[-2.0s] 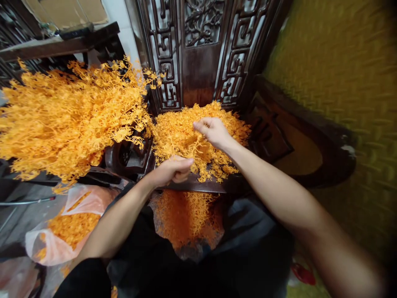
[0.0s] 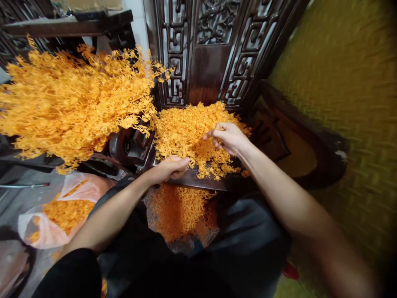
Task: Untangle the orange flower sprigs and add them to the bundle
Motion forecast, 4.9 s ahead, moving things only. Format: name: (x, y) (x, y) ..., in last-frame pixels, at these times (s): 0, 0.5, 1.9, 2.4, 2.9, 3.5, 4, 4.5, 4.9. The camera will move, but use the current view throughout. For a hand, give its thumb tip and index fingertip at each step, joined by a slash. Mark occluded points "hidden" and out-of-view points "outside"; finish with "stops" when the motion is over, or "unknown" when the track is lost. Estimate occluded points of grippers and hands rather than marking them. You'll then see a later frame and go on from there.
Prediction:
orange flower sprig: (194, 154) (183, 147) (195, 136) (181, 141) (185, 147) (190, 148) (188, 151) (186, 153) (184, 155)
left hand: (190, 159)/(175, 174) (179, 130)/(176, 156) (193, 132)/(184, 147) (178, 128)/(176, 150) (192, 151)/(183, 161) (191, 154)/(181, 166) unknown
right hand: (207, 134)/(215, 130) (184, 142)/(183, 143) (205, 120)/(207, 130) (210, 117)/(211, 123) (210, 120)/(217, 117) (213, 118)/(214, 120) (210, 125)/(209, 128) (202, 122)/(200, 122) (215, 115)/(214, 120)

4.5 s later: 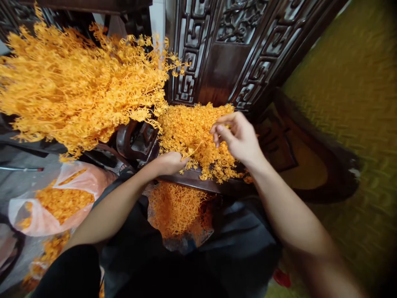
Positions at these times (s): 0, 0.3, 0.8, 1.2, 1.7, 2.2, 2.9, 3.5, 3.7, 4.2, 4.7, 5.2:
orange flower sprig: (194, 152) (192, 155) (189, 158) (192, 205) hidden hidden hidden hidden hidden hidden hidden hidden
orange flower sprig: hidden hidden hidden hidden hidden hidden hidden (223, 114) (227, 148) (234, 141) (218, 140) (242, 172)
left hand: (189, 160)/(178, 168) (190, 159)/(179, 169) (197, 170)/(177, 179) (194, 208)/(194, 202) (187, 185)/(184, 183) (127, 131)/(128, 113) (89, 102)/(72, 96) (216, 133)/(205, 131) (216, 143)/(214, 140) (243, 131)/(236, 130) (217, 122)/(208, 122) (219, 177)/(234, 153)
right hand: (221, 123)/(217, 122) (241, 117)/(236, 122) (219, 121)/(210, 128) (243, 100)/(234, 98) (221, 108)/(216, 99) unknown

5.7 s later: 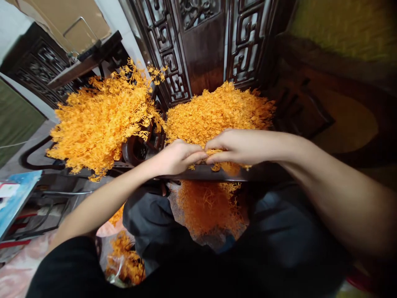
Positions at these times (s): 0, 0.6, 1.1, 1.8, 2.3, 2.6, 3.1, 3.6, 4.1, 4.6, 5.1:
orange flower sprig: (214, 155) (200, 136) (210, 129) (200, 128) (188, 133) (194, 132) (200, 125) (187, 139) (191, 140) (178, 146) (182, 146)
left hand: (207, 157)/(198, 166) (187, 134)/(189, 143) (200, 139)/(198, 149) (195, 134)/(192, 145) (182, 133)/(178, 145) (187, 129)/(186, 134) (196, 134)/(194, 139) (180, 140)/(179, 145) (186, 140)/(186, 146) (172, 146)/(173, 152) (177, 148)/(177, 158)
right hand: (205, 162)/(214, 165) (211, 118)/(211, 93) (211, 103)/(220, 114) (190, 127)/(195, 122) (220, 103)/(218, 105) (191, 123)/(193, 98) (199, 91)/(214, 106) unknown

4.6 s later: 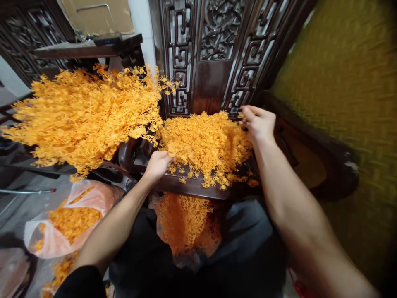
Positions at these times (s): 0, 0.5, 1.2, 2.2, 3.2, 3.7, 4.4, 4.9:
orange flower sprig: (182, 157) (185, 158) (195, 154) (196, 166) (207, 165) (197, 149) (194, 150) (204, 142)
left hand: (176, 156)/(175, 162) (180, 159)/(177, 168) (185, 154)/(182, 165) (186, 170)/(178, 180) (200, 163)/(197, 171) (195, 149)/(196, 156) (190, 151)/(192, 159) (201, 145)/(203, 153)
right hand: (235, 110)/(232, 112) (184, 164)/(178, 137) (194, 141)/(196, 141) (213, 141)/(213, 140) (231, 115)/(227, 124) (201, 127)/(200, 126) (229, 111)/(224, 119) (203, 129)/(205, 141)

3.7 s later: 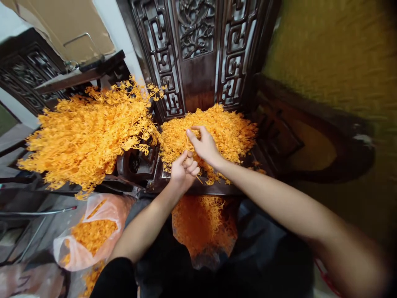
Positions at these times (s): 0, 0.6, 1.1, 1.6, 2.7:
orange flower sprig: (191, 150) (187, 151) (197, 141) (179, 147) (181, 151)
left hand: (189, 150)/(189, 157) (184, 153)/(185, 161) (194, 145)/(196, 153) (177, 145)/(177, 153) (179, 150)/(179, 158)
right hand: (190, 127)/(192, 126) (220, 105)/(216, 113) (194, 128)/(199, 140) (207, 120)/(209, 119) (204, 111)/(203, 121)

